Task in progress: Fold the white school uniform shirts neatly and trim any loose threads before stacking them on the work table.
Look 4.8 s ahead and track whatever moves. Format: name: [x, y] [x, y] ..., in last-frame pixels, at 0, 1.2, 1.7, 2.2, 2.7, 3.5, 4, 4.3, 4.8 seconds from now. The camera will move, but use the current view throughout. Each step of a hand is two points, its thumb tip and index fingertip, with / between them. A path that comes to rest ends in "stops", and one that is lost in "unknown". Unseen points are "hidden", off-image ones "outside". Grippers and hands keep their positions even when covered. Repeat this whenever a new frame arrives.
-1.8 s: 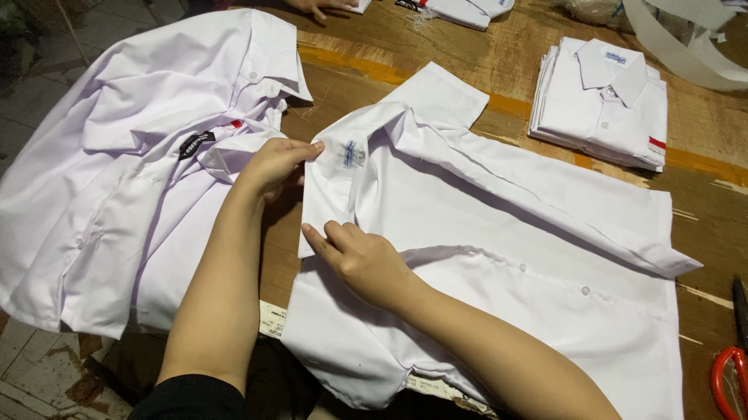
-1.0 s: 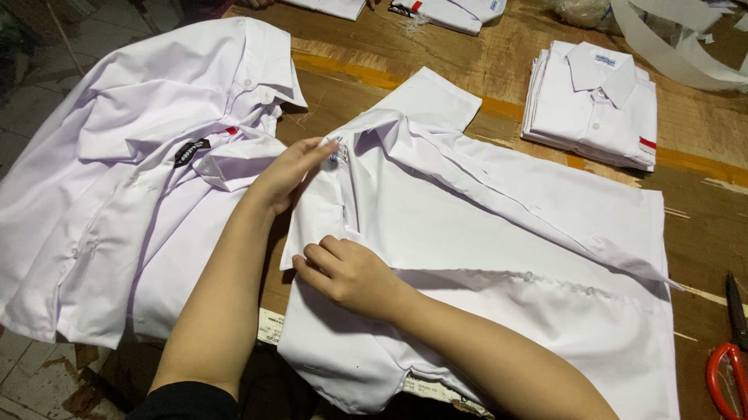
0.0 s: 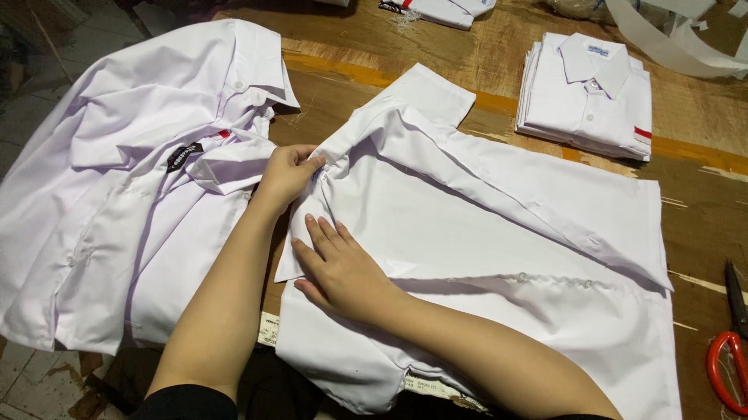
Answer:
left hand: [326, 156]/[328, 144] [319, 154]/[323, 136] [322, 155]/[325, 144] [327, 165]/[332, 152] [308, 152]/[314, 140] [323, 173]/[322, 144] [319, 167]/[317, 149] [318, 169]/[318, 151] [292, 205]/[318, 184]
right hand: [296, 280]/[295, 240] [441, 212]/[436, 197] [398, 172]/[419, 130] [391, 165]/[403, 129] [364, 192]/[358, 179] [539, 196]/[549, 182] [620, 207]/[645, 210] [665, 212]/[646, 209] [594, 279]/[589, 263]

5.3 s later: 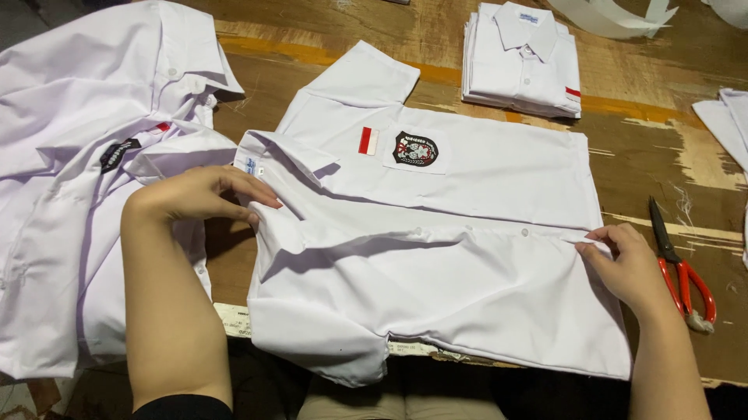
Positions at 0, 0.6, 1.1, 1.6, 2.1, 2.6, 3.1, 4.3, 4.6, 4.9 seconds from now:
white short-sleeved uniform shirt: [417, 217] [416, 217] [414, 214] [406, 205] [410, 218] [410, 220] [417, 230] [415, 215] stops
left hand: [257, 221]/[277, 210] [255, 197]/[246, 208] [273, 185]/[267, 205] [242, 241]/[216, 225] [247, 276]/[241, 280] [245, 302]/[234, 284] [237, 246]/[226, 219] [293, 157]/[302, 138] [300, 163]/[315, 148] [293, 164]/[309, 155]
right hand: [583, 246]/[588, 240] [597, 248]/[601, 252] [617, 313]/[613, 317] [631, 333]/[628, 339] [624, 355]/[633, 355] [624, 358]/[638, 346] [540, 312]/[547, 279] [311, 202]/[307, 196] [319, 201]/[305, 199] [317, 204]/[306, 202]

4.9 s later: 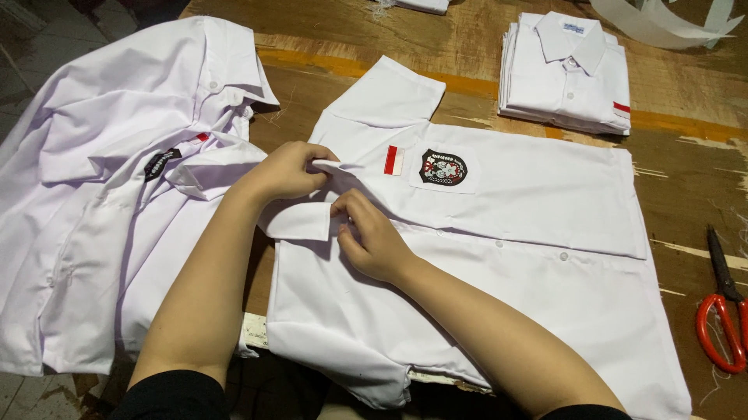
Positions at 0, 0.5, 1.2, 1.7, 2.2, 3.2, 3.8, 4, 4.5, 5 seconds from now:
left hand: [321, 178]/[338, 169] [315, 175]/[325, 158] [330, 179]/[332, 167] [331, 196]/[335, 184] [336, 208]/[336, 193] [335, 174]/[332, 165] [336, 190]/[341, 184] [338, 193]/[343, 184] [342, 196]/[345, 190] [338, 196]/[336, 193]
right hand: [343, 221]/[332, 218] [337, 218]/[330, 205] [331, 216]/[330, 201] [342, 207]/[342, 201] [348, 199]/[357, 190] [342, 199]/[349, 198] [345, 202]/[350, 205] [345, 202]/[352, 204] [345, 202]/[353, 204] [351, 205]/[354, 207]

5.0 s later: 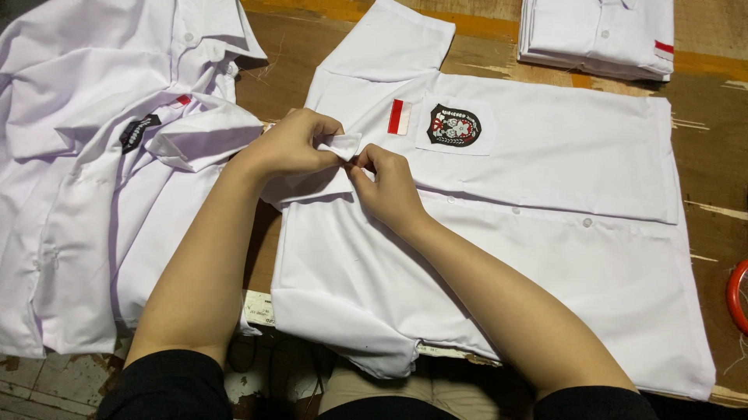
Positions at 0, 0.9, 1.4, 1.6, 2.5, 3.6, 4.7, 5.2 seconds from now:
white short-sleeved uniform shirt: [458, 202] [454, 200] [451, 202] [450, 200] [448, 196] stops
right hand: [353, 171]/[356, 173] [353, 168]/[354, 163] [357, 166]/[358, 166] [354, 165]/[356, 164] [355, 166]/[355, 161] [353, 160]/[353, 158] [352, 160]/[349, 160] [357, 162]/[355, 160]

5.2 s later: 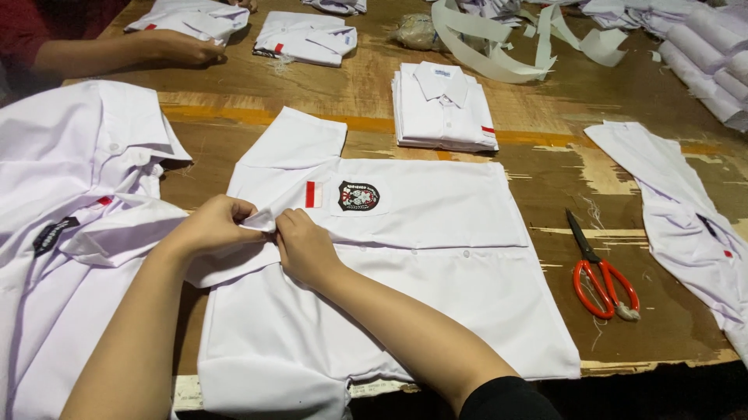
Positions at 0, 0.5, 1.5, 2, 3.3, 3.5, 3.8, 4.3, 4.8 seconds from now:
left hand: [266, 243]/[258, 240] [267, 241]/[260, 239] [260, 214]/[266, 223] [263, 237]/[272, 224] [252, 234]/[260, 235] [250, 232]/[261, 233] [248, 225]/[259, 227] [245, 225]/[254, 226] [251, 229]/[256, 231]
right hand: [281, 236]/[279, 236] [292, 235]/[287, 235] [280, 244]/[277, 244] [272, 243]/[267, 240] [258, 242]/[251, 234] [252, 242]/[245, 236] [250, 240]/[247, 241] [251, 233]/[251, 231] [256, 240]/[254, 239]

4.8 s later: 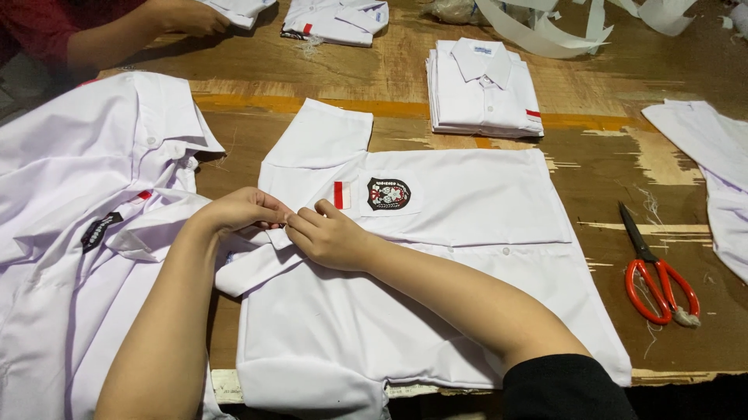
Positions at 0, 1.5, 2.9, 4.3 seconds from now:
left hand: [287, 217]/[291, 219] [232, 201]/[238, 188] [258, 249]/[262, 239] [244, 257]/[249, 250]
right hand: [294, 231]/[292, 229] [340, 245]/[344, 233] [264, 207]/[259, 194] [273, 237]/[274, 231]

